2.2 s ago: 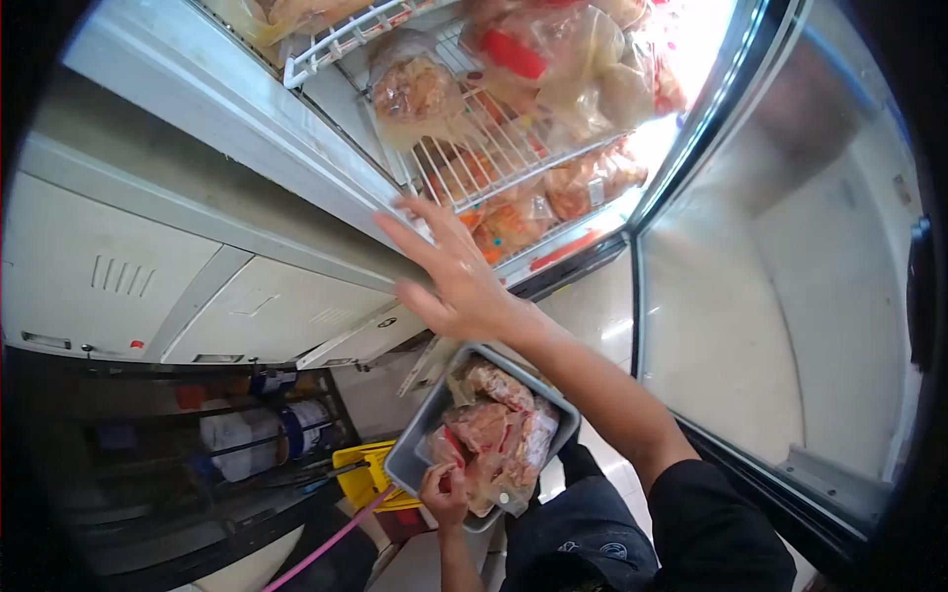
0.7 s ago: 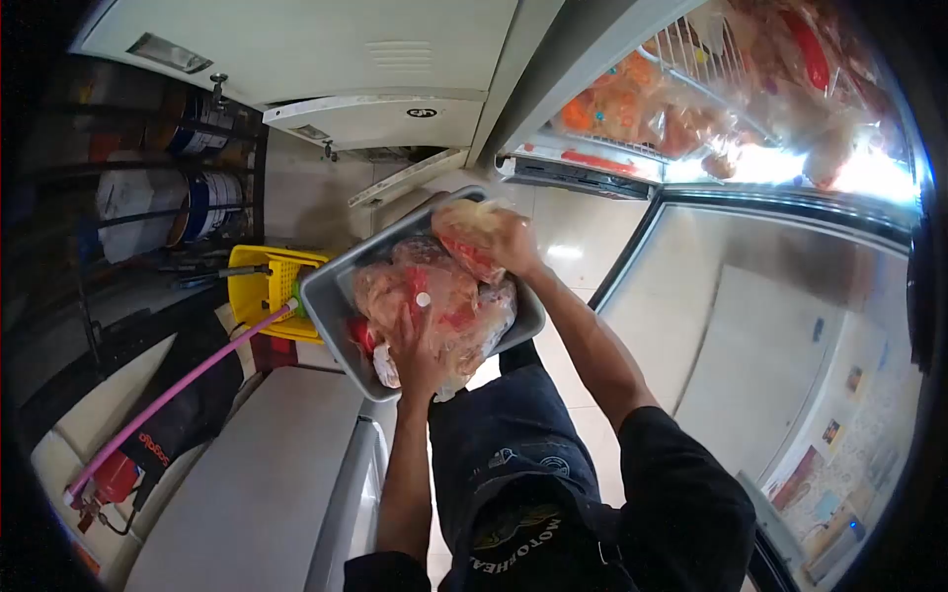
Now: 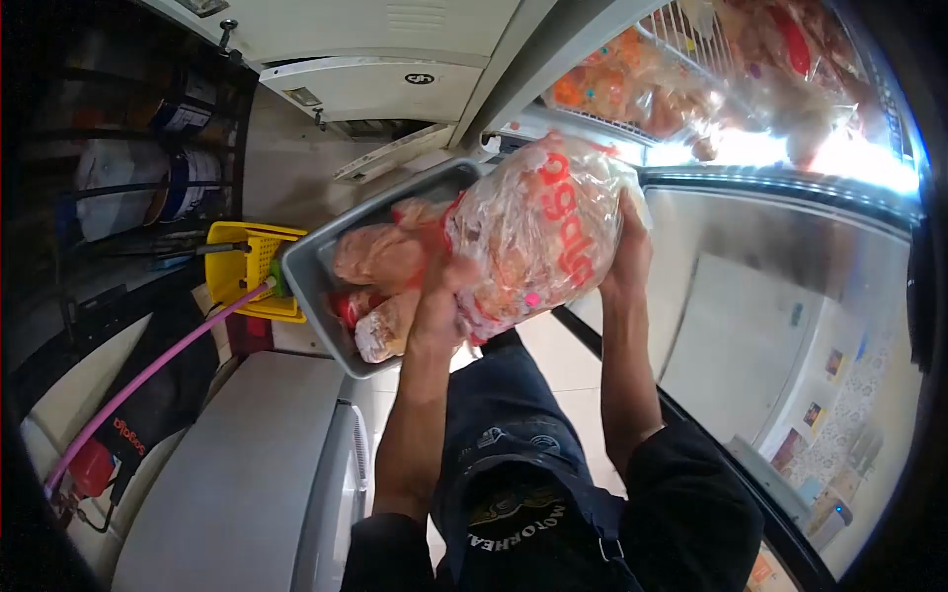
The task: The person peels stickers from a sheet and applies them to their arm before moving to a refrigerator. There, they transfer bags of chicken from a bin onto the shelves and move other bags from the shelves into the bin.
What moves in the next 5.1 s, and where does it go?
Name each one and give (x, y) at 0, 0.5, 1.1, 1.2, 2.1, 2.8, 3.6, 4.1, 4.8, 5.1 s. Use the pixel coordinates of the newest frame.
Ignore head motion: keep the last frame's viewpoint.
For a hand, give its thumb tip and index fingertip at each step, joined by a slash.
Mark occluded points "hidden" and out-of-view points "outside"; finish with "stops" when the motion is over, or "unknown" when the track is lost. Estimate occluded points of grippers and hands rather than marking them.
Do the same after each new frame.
large clear chicken bag with red lettering and pink sticker: (533, 234) (478, 248) (423, 255) (414, 260) (367, 287) (430, 309) (704, 243) (670, 246) stops
small clear chicken bag with yellowish top: hidden hidden hidden hidden hidden hidden outside (875, 116) (778, 42) (736, 1)
left hand: (466, 264)/(477, 218) (420, 312)/(431, 255) (384, 320)/(384, 262) (375, 325)/(377, 265) (344, 350)/(350, 290) (382, 342)/(409, 306) outside unknown
right hand: (625, 193)/(602, 178) (571, 162)/(554, 154) (504, 169)/(492, 158) (492, 170)/(480, 160) (427, 185)/(423, 181) (496, 277)/(486, 248) (706, 285)/(698, 240) (675, 282)/(660, 242) (678, 286)/(663, 247) (674, 291)/(661, 251)

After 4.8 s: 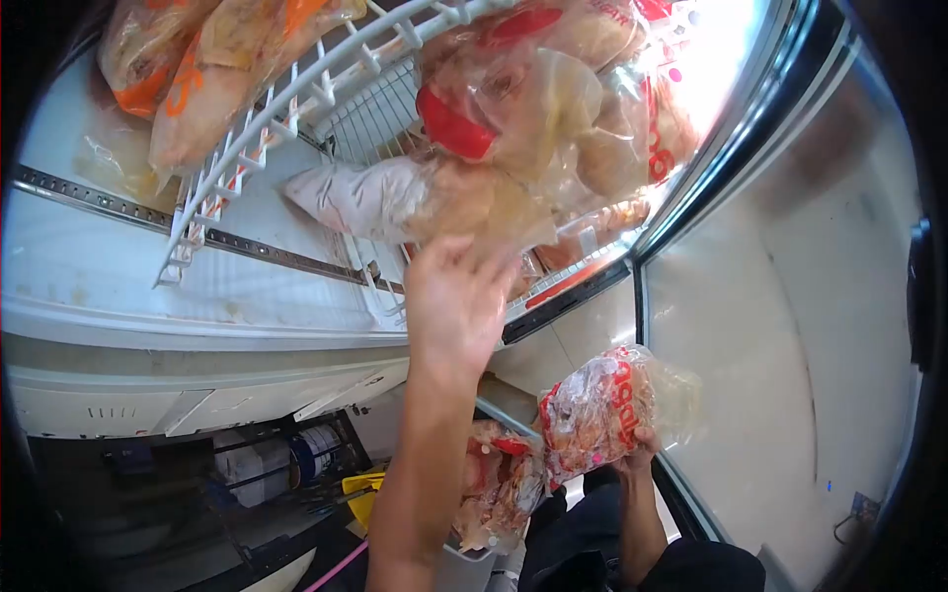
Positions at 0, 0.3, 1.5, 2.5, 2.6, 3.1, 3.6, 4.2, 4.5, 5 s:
large clear chicken bag with red lettering and pink sticker: (604, 410) (606, 411) (605, 414) (606, 401) (604, 400) (595, 408) (600, 409) (600, 396) (432, 174) hidden
small clear chicken bag with yellowish top: (415, 200) (382, 200) (326, 101) hidden hidden hidden (356, 111) stops
red-ended chicken bag with green sticker: (489, 86) (489, 86) (489, 86) (489, 86) (489, 86) (529, 68) (550, 15) (563, 53) stops
left hand: (450, 232)/(478, 215) (346, 170)/(369, 173) (317, 76)/(269, 106) (349, 36)/(313, 26) (346, 30)/(312, 23) (402, 80)/(429, 70) (543, 17)/(521, 47) (417, 458)/(437, 407) (490, 511)/(494, 504) (508, 535)/(509, 533)
right hand: (638, 430)/(617, 393) (642, 432)/(621, 394) (638, 431)/(617, 396) (641, 420)/(629, 374) (641, 419)/(624, 374) (640, 423)/(617, 384) (640, 426)/(616, 391) (645, 428)/(624, 370) (466, 204)/(462, 168) (360, 85)/(387, 54)

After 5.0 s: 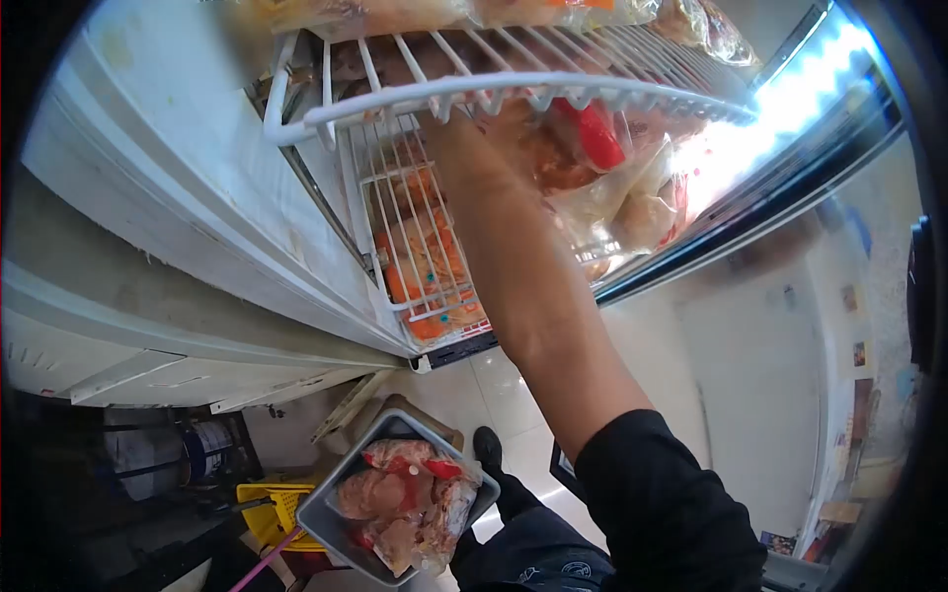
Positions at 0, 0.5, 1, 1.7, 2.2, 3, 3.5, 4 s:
red-ended chicken bag with green sticker: (379, 494) (379, 494) (379, 494) (367, 495) (359, 519) (476, 450) (471, 452) (400, 499)
left hand: (434, 557)/(433, 556) (431, 586)/(430, 586) outside outside/(411, 589) (382, 567)/(373, 554) (433, 512)/(399, 464) (446, 515)/(399, 465) (398, 524)/(372, 510)
right hand: (416, 74)/(448, 58) (420, 122)/(454, 78) (429, 552)/(416, 528) (389, 495)/(395, 492) (382, 531)/(376, 528) (576, 395)/(556, 373) (579, 377)/(559, 371) (439, 494)/(426, 490)

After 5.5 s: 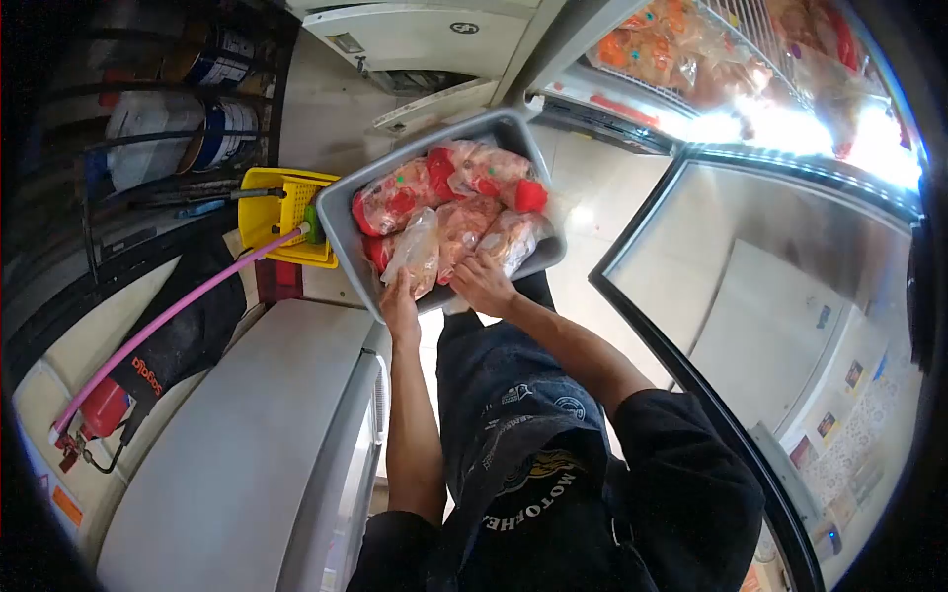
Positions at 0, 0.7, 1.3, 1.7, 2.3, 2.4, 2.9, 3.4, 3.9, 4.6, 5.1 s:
long clear chicken bag with white label: (507, 244) (528, 265) (512, 271) (515, 269) (756, 118) (775, 76) outside outside outside outside outside
left hand: (397, 270)/(408, 268) (401, 288)/(438, 246) (430, 280)/(434, 241) (427, 288)/(436, 284) (744, 79)/(701, 32) (770, 33)/outside unknown
right hand: (464, 302)/(455, 284) (609, 157)/(598, 174) (596, 189)/(585, 201) (606, 210)/(596, 209) (859, 236)/(854, 187) (867, 201)/(875, 163) (799, 57)/(837, 58) (792, 51)/(807, 47) outside (801, 46)/(814, 36) unknown

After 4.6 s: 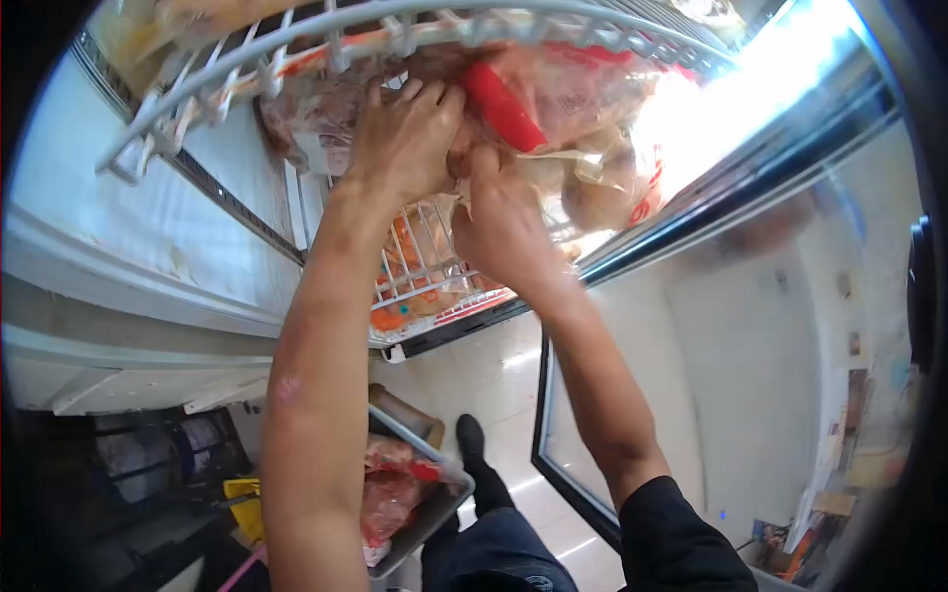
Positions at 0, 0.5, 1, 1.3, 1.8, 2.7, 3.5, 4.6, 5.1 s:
red-ended chicken bag with green sticker: (563, 92) (563, 92) (563, 92) (563, 92) (563, 92) (563, 92) (519, 146) (624, 271) outside
long clear chicken bag with white label: (363, 126) (413, 137) (406, 131) (381, 133) hidden hidden hidden hidden hidden
clear bag of pink chicken pieces: hidden hidden hidden (571, 44) (875, 319) hidden hidden hidden hidden
left hand: (443, 161)/(448, 106) (466, 158)/(460, 120) (471, 144)/(460, 101) (482, 161)/(463, 110) (476, 140)/(460, 118) (473, 174)/(461, 99) (477, 172)/(459, 92) (465, 181)/(468, 112) (464, 176)/(474, 99)
right hand: (466, 204)/(470, 164) (459, 65)/(461, 48) (575, 30)/(579, 16) (474, 58)/(494, 35) (739, 435)/(794, 390) unknown

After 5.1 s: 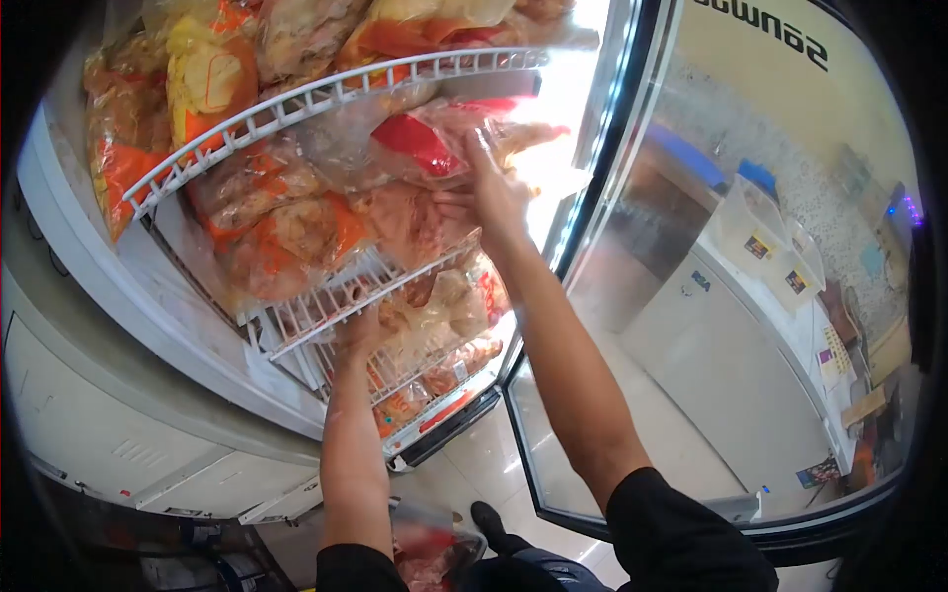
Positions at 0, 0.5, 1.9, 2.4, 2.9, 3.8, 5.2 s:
red-ended chicken bag with green sticker: (452, 138) (471, 165) (471, 165) (471, 165) (471, 165) (471, 165) hidden
red-ended chicken bag with green sticker: (418, 535) (418, 535) (418, 535) (418, 535) (399, 537) (408, 569) (390, 566)
left hand: (393, 327)/(385, 281) (392, 327)/(383, 283) (349, 314)/(341, 279) outside outside outside outside/(359, 577)
right hand: (467, 138)/(457, 163) (527, 239)/(535, 253) (467, 394)/(473, 395) (430, 533)/(434, 529) (420, 541)/(409, 523) (416, 571)/(422, 576) (418, 535)/(402, 531)

